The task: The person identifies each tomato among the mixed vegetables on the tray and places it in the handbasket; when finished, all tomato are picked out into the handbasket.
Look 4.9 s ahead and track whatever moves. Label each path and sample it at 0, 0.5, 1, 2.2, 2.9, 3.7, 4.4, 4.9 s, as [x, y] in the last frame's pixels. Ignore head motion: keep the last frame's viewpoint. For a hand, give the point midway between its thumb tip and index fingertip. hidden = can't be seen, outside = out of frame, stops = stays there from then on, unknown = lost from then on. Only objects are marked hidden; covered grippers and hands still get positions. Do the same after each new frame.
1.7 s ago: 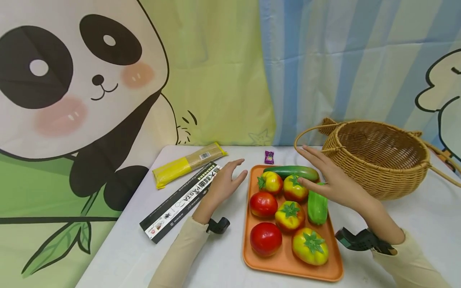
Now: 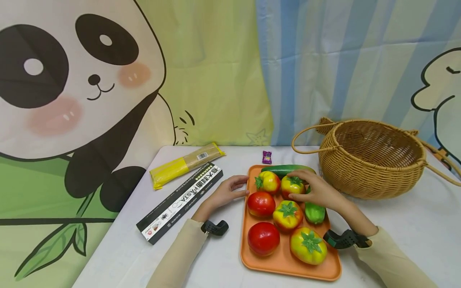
yellow-red tomato: [292, 186] [293, 187] [293, 187] [302, 176] [313, 166] [328, 156] [345, 147] [355, 143]
right hand: [288, 187] [288, 186] [289, 186] [299, 175] [311, 166] [329, 157] [347, 147] [358, 142]

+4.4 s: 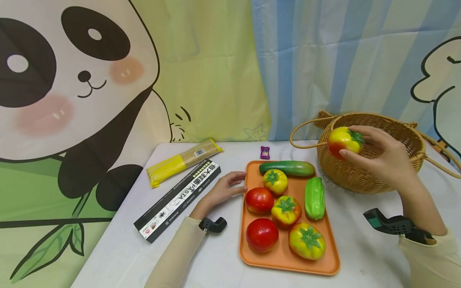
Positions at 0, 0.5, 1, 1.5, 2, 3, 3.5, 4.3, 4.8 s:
yellow-red tomato: [344, 142] [354, 138] [362, 136] [365, 137] [364, 140] [358, 146] hidden hidden hidden
right hand: [346, 142] [357, 137] [364, 132] [366, 134] [365, 137] [358, 143] [357, 144] [362, 142] [366, 140]

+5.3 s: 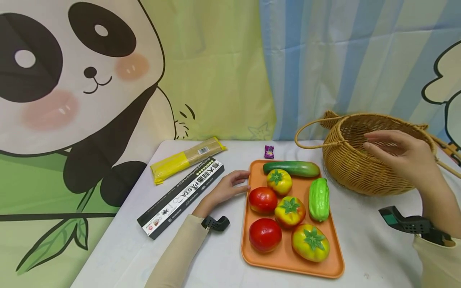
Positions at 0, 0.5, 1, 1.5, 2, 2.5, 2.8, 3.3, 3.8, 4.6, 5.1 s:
yellow-red tomato: [290, 212] [290, 212] [290, 212] [290, 212] [290, 212] [290, 212] [290, 212] [289, 213] [289, 215] [292, 211] [298, 203]
right hand: [367, 142] [349, 149] [334, 156] [315, 166] [304, 179] [292, 194] [287, 204] [283, 213] [282, 218] [284, 212] [291, 205]

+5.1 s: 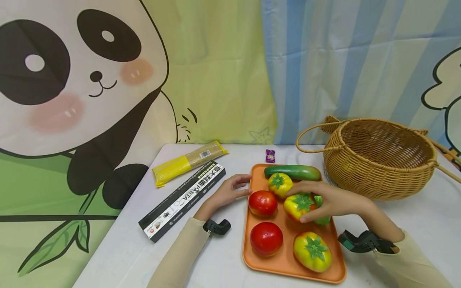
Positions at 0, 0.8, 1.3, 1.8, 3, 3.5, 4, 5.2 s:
yellow-red tomato: [300, 206] [312, 197] [325, 191] [335, 184] [358, 155] [370, 144] [376, 141] [369, 145]
right hand: [292, 208] [305, 199] [320, 192] [332, 186] [358, 153] [371, 139] [375, 135] [364, 141]

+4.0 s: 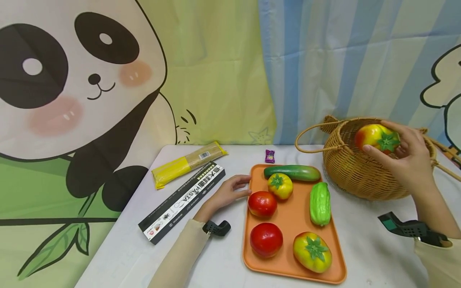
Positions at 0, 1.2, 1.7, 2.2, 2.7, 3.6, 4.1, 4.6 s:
yellow-red tomato: [375, 140] [368, 145] [363, 148] [357, 152] stops
right hand: [374, 135] [364, 141] [360, 147] [357, 149] [357, 147] [363, 147] [362, 153] [354, 166]

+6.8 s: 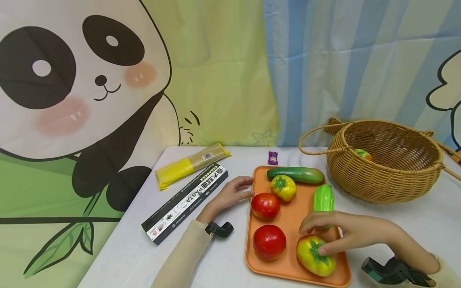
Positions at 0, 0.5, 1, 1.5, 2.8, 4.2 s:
large yellow tomato: [316, 255] [317, 259] [318, 263] [314, 261] [324, 241] [347, 188]
right hand: [311, 243] [313, 260] [313, 269] [309, 264] [321, 241] [343, 187]

